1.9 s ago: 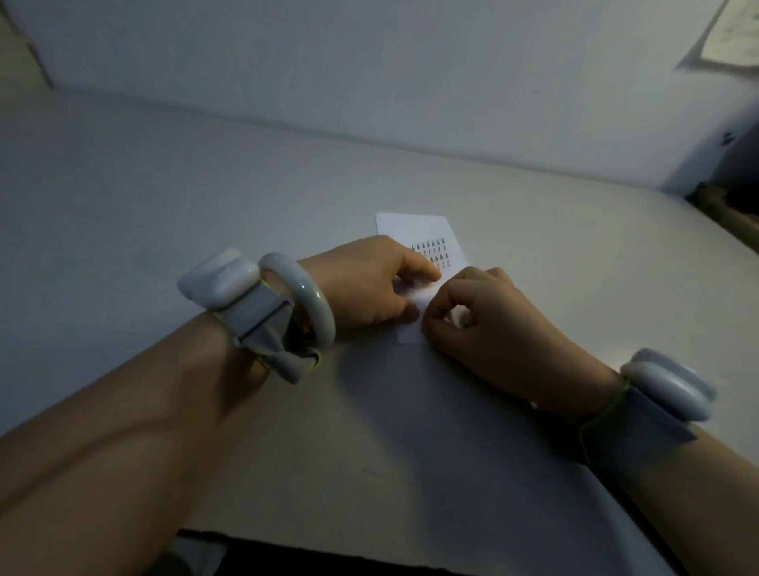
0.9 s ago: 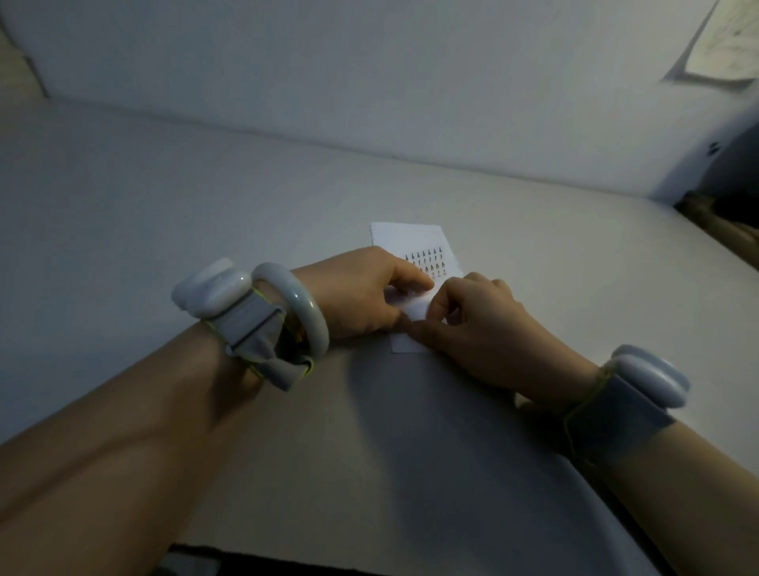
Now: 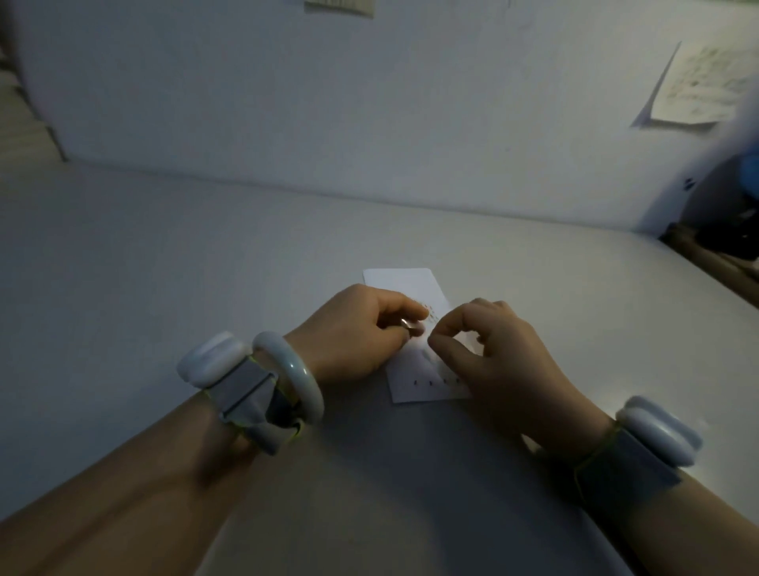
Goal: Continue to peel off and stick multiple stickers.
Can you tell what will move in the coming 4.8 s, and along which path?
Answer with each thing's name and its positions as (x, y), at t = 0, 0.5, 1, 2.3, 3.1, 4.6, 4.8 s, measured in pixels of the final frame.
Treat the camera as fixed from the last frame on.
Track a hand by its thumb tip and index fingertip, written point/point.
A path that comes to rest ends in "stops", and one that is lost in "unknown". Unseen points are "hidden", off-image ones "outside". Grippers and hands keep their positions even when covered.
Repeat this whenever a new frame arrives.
clear holographic sticker sheet: (416, 321) (434, 302) (425, 311) (434, 300) (415, 284) (408, 301) (408, 300)
left hand: (407, 328)/(433, 306) (421, 311)/(445, 296) (431, 325)/(452, 288) (421, 303)/(444, 305) (403, 301)/(425, 298) (404, 361)/(419, 309) (405, 360)/(420, 308)
right hand: (430, 336)/(433, 346) (432, 319)/(430, 320) (431, 321)/(425, 312) (430, 323)/(429, 323) (448, 312)/(444, 317) (389, 370)/(417, 373) (387, 374)/(414, 374)

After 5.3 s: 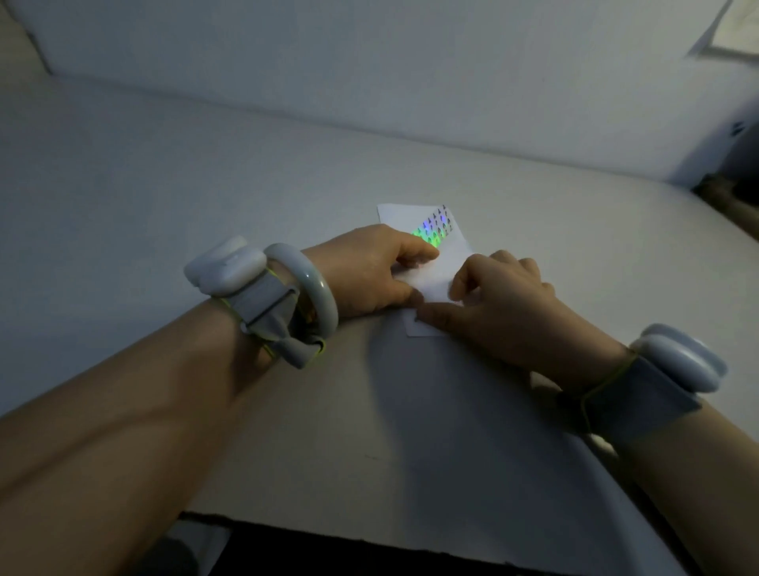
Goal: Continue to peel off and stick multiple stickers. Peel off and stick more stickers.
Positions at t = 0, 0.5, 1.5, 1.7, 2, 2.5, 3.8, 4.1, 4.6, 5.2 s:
clear holographic sticker sheet: (429, 233) (432, 233) (467, 205) (478, 216) (479, 209) (456, 221) (462, 234) (430, 236) (421, 235) (422, 236)
left hand: (425, 296)/(440, 244) (426, 297)/(443, 246) (461, 235)/(457, 231) (464, 248)/(470, 241) (471, 228)/(489, 201) (484, 231)/(494, 200) (466, 237)/(476, 225) (459, 268)/(455, 219) (451, 301)/(445, 221) (449, 301)/(447, 223)
right hand: (415, 304)/(451, 294) (475, 308)/(514, 292) (516, 224)/(524, 197) (513, 224)/(524, 208) (499, 227)/(506, 212) (484, 232)/(484, 210) (486, 241)/(488, 246) (519, 261)/(509, 268) (488, 288)/(488, 298) (483, 293)/(481, 300)

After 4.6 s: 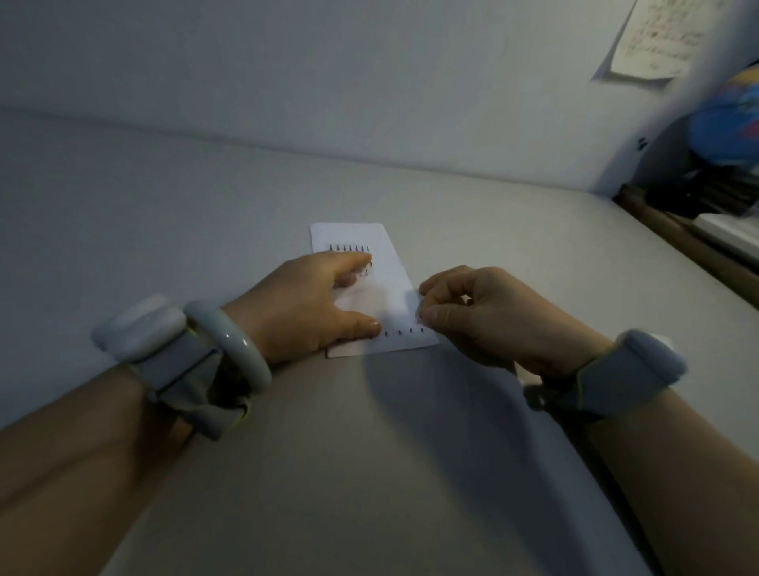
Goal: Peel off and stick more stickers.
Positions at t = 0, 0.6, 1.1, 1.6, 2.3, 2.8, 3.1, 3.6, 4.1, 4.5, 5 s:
clear holographic sticker sheet: (351, 259) (353, 260) (354, 260) (354, 260) (374, 255) (368, 265) (367, 267) (369, 267) (364, 270) (364, 276) (364, 278)
left hand: (385, 325)/(376, 243) (383, 324)/(378, 245) (383, 324)/(378, 246) (384, 322)/(378, 244) (382, 260)/(397, 239) (407, 277)/(410, 239) (404, 273)/(411, 246) (393, 266)/(406, 256) (383, 303)/(388, 246) (385, 313)/(388, 250) (385, 315)/(387, 252)
right hand: (422, 308)/(423, 318) (418, 312)/(417, 320) (417, 309)/(429, 308) (415, 307)/(427, 277) (408, 260)/(405, 241) (402, 267)/(390, 264) (399, 270)/(391, 270) (402, 270)/(398, 274) (418, 296)/(416, 306) (414, 312)/(408, 318) (409, 313)/(405, 320)

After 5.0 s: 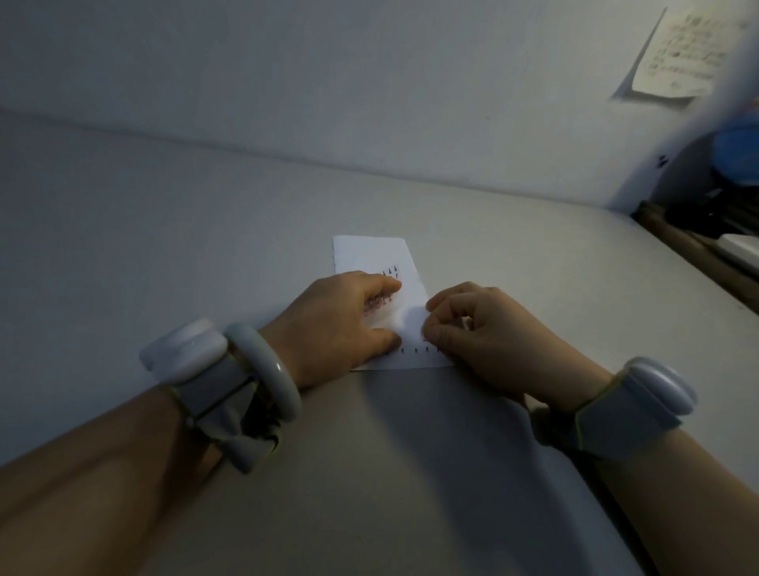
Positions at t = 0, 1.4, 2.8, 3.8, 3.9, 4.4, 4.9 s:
left hand: (404, 331)/(406, 268) (404, 334)/(404, 270) (403, 299)/(423, 266) (423, 311)/(435, 275) (422, 300)/(434, 276) (413, 290)/(430, 281) (405, 285)/(427, 276)
right hand: (426, 329)/(422, 336) (435, 317)/(437, 300) (417, 284)/(413, 257) (411, 298)/(409, 297) (413, 296)/(410, 299) (412, 295)/(412, 300) (416, 295)/(417, 302)

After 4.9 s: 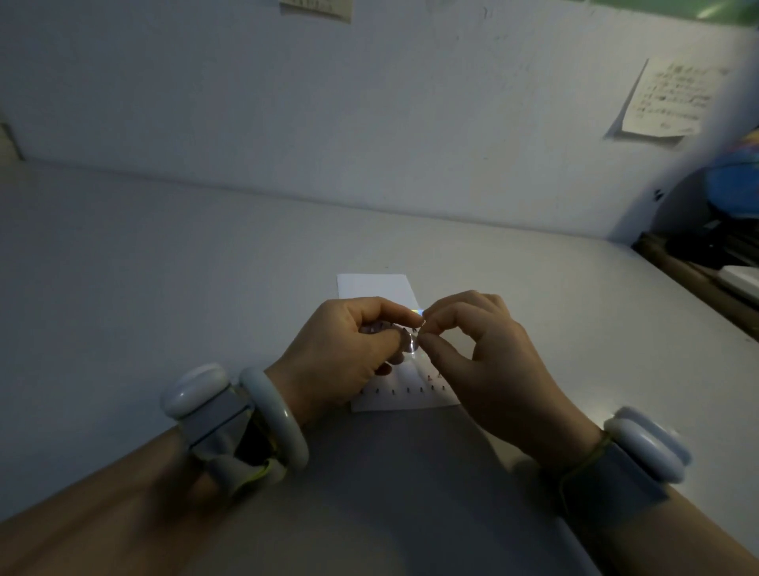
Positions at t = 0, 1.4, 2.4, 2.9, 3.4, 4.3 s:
tiny dark sticker: (417, 334) hidden hidden (420, 382) stops
left hand: (407, 326)/(428, 318) (404, 369)/(410, 307) (403, 371)/(411, 312) (404, 375)/(408, 318) (404, 375)/(408, 318) (402, 340)/(420, 303)
right hand: (418, 335)/(419, 343) (422, 375)/(419, 384) (413, 370)/(418, 381) (419, 366)/(428, 346) (418, 363)/(448, 317) (422, 331)/(418, 299)

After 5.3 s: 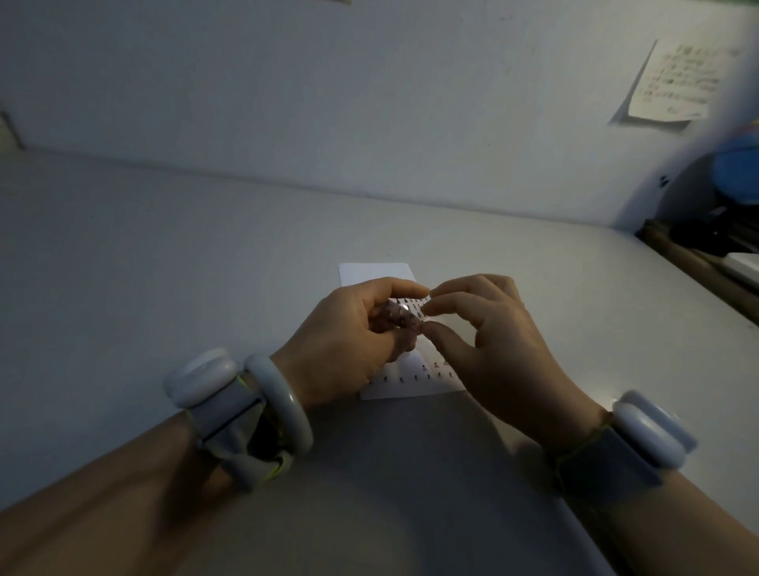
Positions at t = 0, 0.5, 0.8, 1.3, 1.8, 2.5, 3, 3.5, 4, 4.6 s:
clear holographic sticker sheet: (404, 312) (403, 317) (405, 319) (405, 319) (393, 304) stops
tiny dark sticker: hidden hidden hidden (425, 328) (439, 330) hidden hidden hidden hidden (414, 369)
left hand: (419, 329)/(438, 286) (421, 326)/(440, 300) (418, 321)/(439, 306) (415, 323)/(436, 307) (395, 311)/(408, 299) (396, 348)/(403, 295) stops
right hand: (421, 316)/(415, 306) (417, 321)/(420, 323) (420, 322)/(421, 329) (424, 326)/(425, 334) (440, 319)/(439, 328) (414, 356)/(414, 364) (412, 355)/(414, 365) (406, 356)/(421, 353) (404, 351)/(427, 314) (447, 352)/(471, 306)

